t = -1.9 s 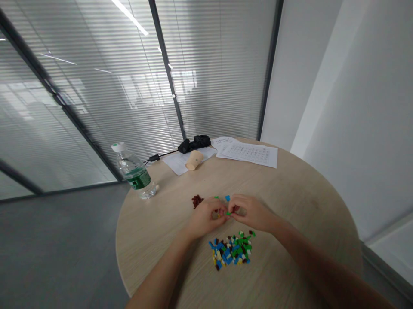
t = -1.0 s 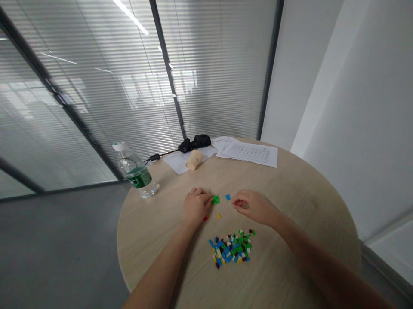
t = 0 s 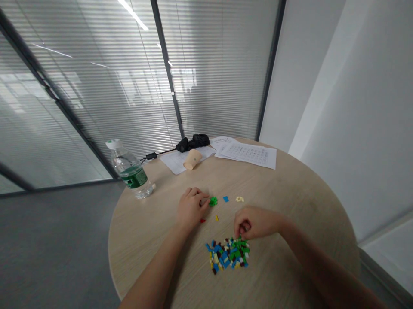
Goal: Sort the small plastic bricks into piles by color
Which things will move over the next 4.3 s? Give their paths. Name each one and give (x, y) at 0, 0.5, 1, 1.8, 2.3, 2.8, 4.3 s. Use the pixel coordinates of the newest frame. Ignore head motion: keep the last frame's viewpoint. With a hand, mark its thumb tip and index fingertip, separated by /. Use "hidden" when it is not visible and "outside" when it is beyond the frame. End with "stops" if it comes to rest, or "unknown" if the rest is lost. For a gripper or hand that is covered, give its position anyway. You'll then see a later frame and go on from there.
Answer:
small green brick: (239, 238) (238, 238) (234, 206) (213, 203) (214, 203) hidden hidden
left hand: (208, 200)/(210, 197) (211, 202)/(213, 200) (212, 202)/(214, 202) (202, 204)/(205, 206) (213, 237)/(218, 239) (212, 248)/(215, 245) (214, 207)/(215, 207)
right hand: (245, 239)/(236, 241) (241, 240)/(235, 240) (235, 208)/(232, 210) (215, 202)/(215, 203) (226, 206)/(225, 208) (230, 210)/(228, 213) (234, 193)/(234, 195)

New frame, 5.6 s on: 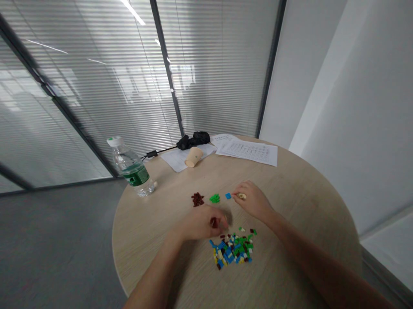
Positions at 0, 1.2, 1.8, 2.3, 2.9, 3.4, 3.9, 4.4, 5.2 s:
small brown brick: (223, 237) (223, 227) (199, 200) (197, 200) hidden hidden hidden hidden hidden
small green brick: (240, 228) (240, 228) (240, 228) (240, 228) hidden hidden (230, 204) (229, 204) (215, 199)
left hand: (221, 231)/(227, 231) (217, 230)/(222, 231) (196, 204)/(198, 203) (192, 200)/(194, 199) (207, 200)/(206, 193) (202, 200)/(204, 201) (225, 207)/(225, 203) (226, 205)/(227, 206) (212, 197)/(213, 197)
right hand: (233, 196)/(232, 198) (231, 207)/(229, 210) (232, 207)/(230, 209) (232, 212)/(231, 215) (243, 227)/(240, 230) (241, 224)/(239, 228) (231, 205)/(230, 206) (230, 203)/(230, 203) (235, 200)/(232, 200)

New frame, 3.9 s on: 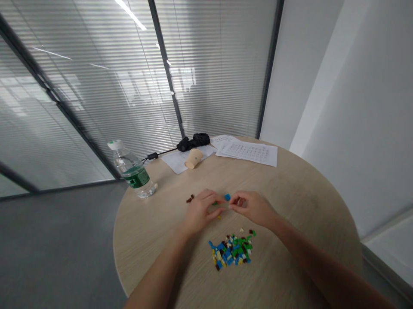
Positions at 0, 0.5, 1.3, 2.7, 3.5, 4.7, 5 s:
small green brick: (229, 205) (228, 206) (215, 200) (216, 200) hidden hidden hidden
small cream brick: (241, 230) (241, 230) (241, 230) (243, 194) hidden (242, 196) hidden
small brown brick: hidden hidden hidden hidden hidden (227, 219) (228, 210)
left hand: (224, 208)/(224, 204) (225, 206)/(226, 207) (212, 198)/(213, 198) (212, 202)/(215, 202) (218, 213)/(221, 214) (220, 208)/(221, 209) (229, 212)/(226, 208)
right hand: (230, 207)/(229, 207) (229, 204)/(229, 205) (234, 201)/(231, 201) (244, 194)/(243, 195) (237, 208)/(234, 209) (226, 218)/(226, 222) (227, 208)/(228, 208)

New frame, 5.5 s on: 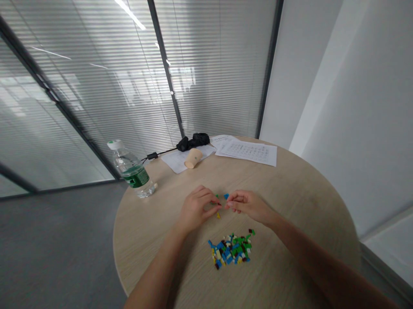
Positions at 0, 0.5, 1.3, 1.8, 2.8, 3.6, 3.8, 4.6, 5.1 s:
small brown brick: (220, 204) (192, 200) hidden hidden hidden hidden hidden hidden hidden
small brown brick: (250, 231) (250, 231) (250, 230) (250, 223) (228, 209) (192, 202) (193, 201) hidden hidden
left hand: (221, 207)/(218, 206) (191, 197)/(191, 199) (204, 201)/(203, 199) (204, 207)/(204, 199) (231, 212)/(230, 207) (189, 200)/(189, 203) (190, 200)/(190, 202) (211, 207)/(214, 209) (213, 207)/(216, 209)
right hand: (227, 205)/(228, 205) (230, 210)/(230, 210) (253, 233)/(250, 233) (254, 225)/(253, 228) (226, 211)/(229, 212) (229, 205)/(227, 207) (230, 209)/(227, 209) (249, 243)/(241, 234) (238, 246)/(232, 240)

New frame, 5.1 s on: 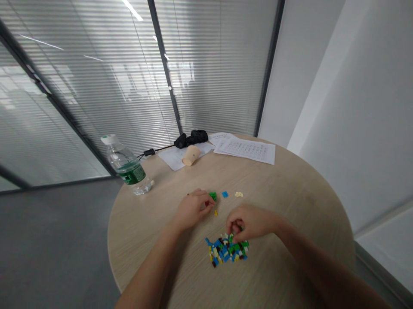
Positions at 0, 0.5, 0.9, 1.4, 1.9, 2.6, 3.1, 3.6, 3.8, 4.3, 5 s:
small green brick: (231, 238) (227, 213) (227, 210) (211, 196) (211, 196) hidden hidden hidden hidden hidden hidden
small green brick: hidden hidden hidden hidden hidden (234, 235) (230, 217) (225, 210) (224, 207) (211, 196) (212, 197)
left hand: (211, 205)/(214, 207) (217, 208)/(218, 205) (227, 212)/(226, 210) (210, 198)/(210, 196) (210, 199)/(211, 195) (210, 197)/(212, 196) (220, 213)/(221, 211) (227, 213)/(222, 213) (225, 211)/(224, 211) (210, 198)/(210, 197) (210, 197)/(212, 194)
right hand: (235, 244)/(229, 238) (228, 213)/(228, 214) (225, 209)/(229, 207) (232, 205)/(230, 206) (233, 207)/(232, 210) (241, 233)/(234, 237) (232, 218)/(230, 219) (228, 211)/(226, 212) (227, 209)/(226, 209) (231, 204)/(228, 205) (235, 209)/(234, 211)

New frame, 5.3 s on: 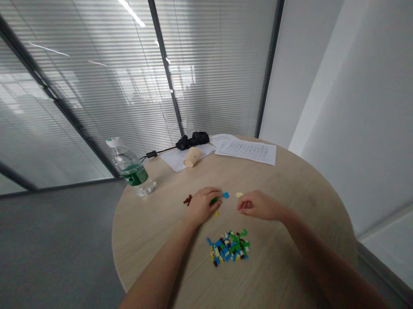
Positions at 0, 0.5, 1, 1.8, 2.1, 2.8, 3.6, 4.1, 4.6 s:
small green brick: (245, 231) (245, 231) (245, 231) (244, 231) (239, 213) (227, 207) (213, 195) hidden hidden
left hand: (220, 203)/(223, 197) (218, 201)/(221, 199) (215, 202)/(217, 205) (216, 201)/(220, 202) (209, 204)/(213, 205) (228, 210)/(229, 210) (213, 197)/(212, 195) (219, 201)/(222, 199) (212, 200)/(213, 199)
right hand: (241, 212)/(239, 215) (241, 212)/(239, 215) (241, 212)/(240, 215) (249, 231)/(242, 232) (243, 217)/(237, 217) (228, 211)/(227, 201) (232, 204)/(227, 199) (232, 201)/(228, 197) (233, 201)/(229, 197)

